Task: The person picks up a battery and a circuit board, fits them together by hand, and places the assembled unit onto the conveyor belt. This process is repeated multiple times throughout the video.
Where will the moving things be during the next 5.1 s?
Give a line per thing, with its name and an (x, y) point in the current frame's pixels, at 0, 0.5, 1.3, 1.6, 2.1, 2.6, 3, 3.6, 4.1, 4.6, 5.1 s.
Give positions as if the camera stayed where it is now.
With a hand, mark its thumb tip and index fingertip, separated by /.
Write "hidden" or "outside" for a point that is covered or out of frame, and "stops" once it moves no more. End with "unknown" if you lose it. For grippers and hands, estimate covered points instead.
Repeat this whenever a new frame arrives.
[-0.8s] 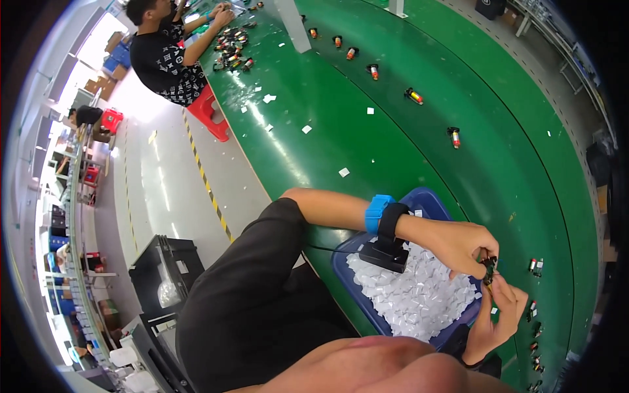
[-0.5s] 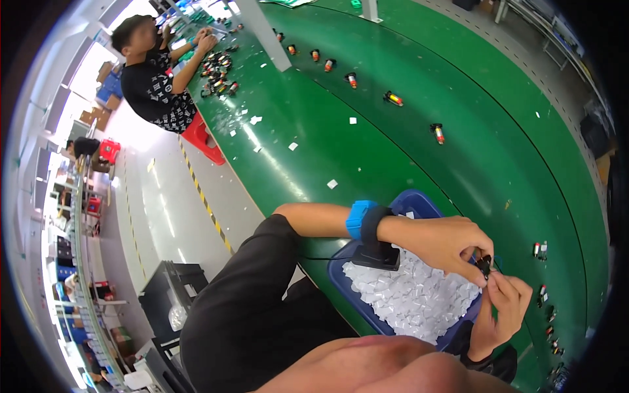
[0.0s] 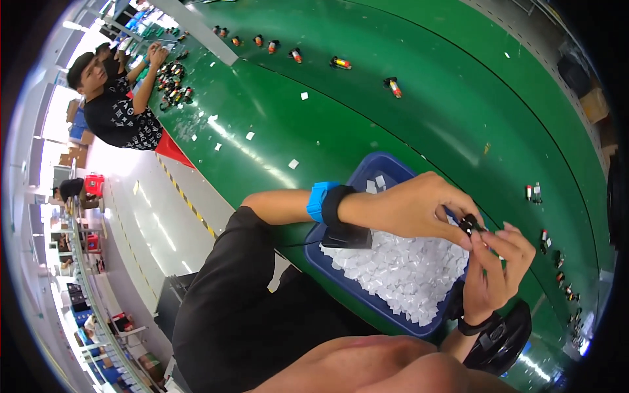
battery and circuit board unit: (471, 225) (482, 209) (486, 231) (485, 232) (490, 217) (482, 230) (439, 123) (405, 95) stops
battery and circuit board unit: (533, 193) (533, 193) (533, 193) (533, 193) (533, 193) (533, 193) (533, 193) (523, 169) (474, 195) (484, 188) (477, 200)
left hand: (463, 251)/(479, 225) (464, 218)/(482, 190) (461, 238)/(488, 213) (465, 230)/(488, 213) (481, 209)/(479, 211) (480, 228)/(467, 229) (445, 130)/(439, 122) (472, 185)/(476, 179) (466, 215)/(466, 196) (476, 200)/(476, 191) (462, 212)/(473, 192)
right hand: (479, 235)/(479, 234) (470, 235)/(487, 228) (488, 240)/(488, 227) (487, 238)/(481, 224) (484, 228)/(493, 220) (467, 238)/(485, 223) (534, 182)/(538, 175) (530, 174)/(527, 172) (483, 198)/(492, 187) (481, 200)/(488, 193) (479, 215)/(487, 211)

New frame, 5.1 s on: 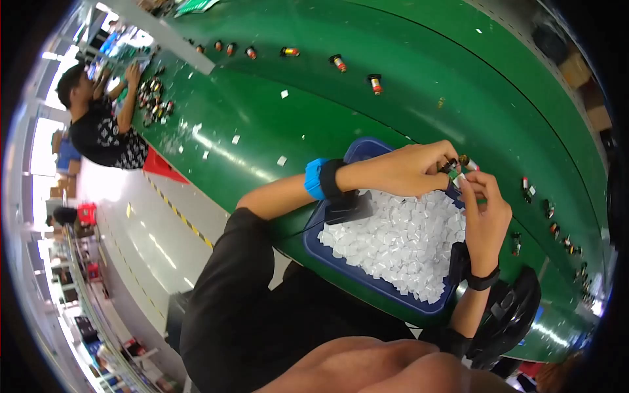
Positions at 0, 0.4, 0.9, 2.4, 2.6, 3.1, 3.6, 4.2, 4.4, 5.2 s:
battery and circuit board unit: (459, 168) (464, 162) (464, 171) (470, 183) (489, 171) (489, 178) (488, 177) (470, 131) (415, 91) (385, 100)
battery and circuit board unit: (528, 189) (528, 189) (528, 189) (528, 189) (528, 189) (528, 189) (528, 189) (528, 189) (522, 181) (498, 151)
left hand: (447, 181)/(454, 161) (457, 182)/(467, 159) (460, 171)/(465, 161) (464, 202)/(478, 182) (471, 185)/(479, 161) (469, 186)/(486, 154) (471, 181)/(489, 158) (476, 146)/(472, 141) (426, 104)/(421, 93) (474, 180)/(469, 171)
right hand: (464, 182)/(471, 177) (473, 181)/(477, 179) (488, 197)/(490, 188) (481, 196)/(485, 191) (488, 187)/(501, 177) (487, 195)/(489, 182) (492, 186)/(480, 178) (485, 188)/(476, 171) (520, 151)/(512, 143) (508, 158)/(510, 161)

